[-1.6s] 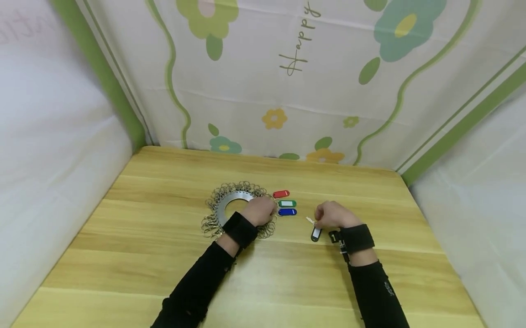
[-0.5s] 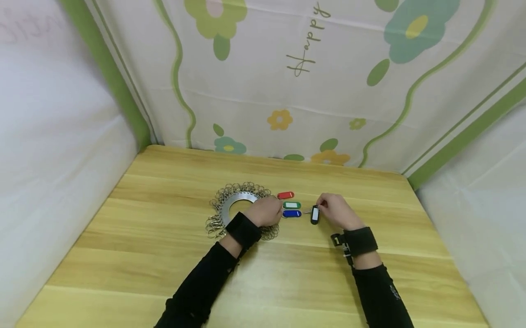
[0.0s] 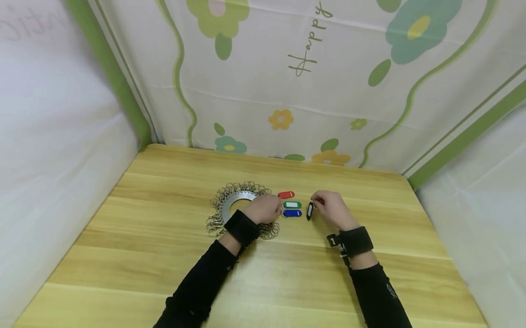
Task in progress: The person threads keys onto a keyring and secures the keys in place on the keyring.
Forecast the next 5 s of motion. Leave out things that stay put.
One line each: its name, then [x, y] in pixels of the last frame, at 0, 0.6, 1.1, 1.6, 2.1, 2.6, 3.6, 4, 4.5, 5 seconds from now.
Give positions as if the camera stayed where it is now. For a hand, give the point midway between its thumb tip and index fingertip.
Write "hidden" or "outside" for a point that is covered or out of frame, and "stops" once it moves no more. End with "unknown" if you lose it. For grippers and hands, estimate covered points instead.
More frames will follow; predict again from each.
key with black tag: [310, 211] [305, 213] [304, 211] [299, 211] [285, 212] [289, 210] [279, 223] stops
right hand: [313, 202] [311, 207] [309, 203] [301, 206] [287, 206] [289, 206] [278, 211] stops

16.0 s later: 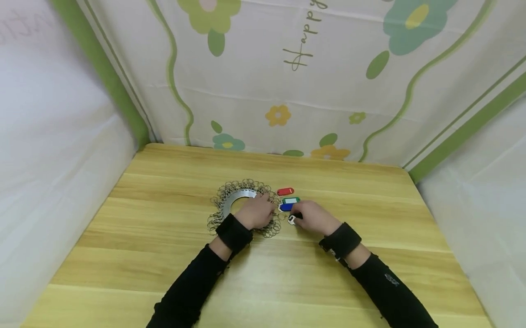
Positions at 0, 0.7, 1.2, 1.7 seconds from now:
right hand: [292, 221] [296, 215] [286, 211] [289, 208]

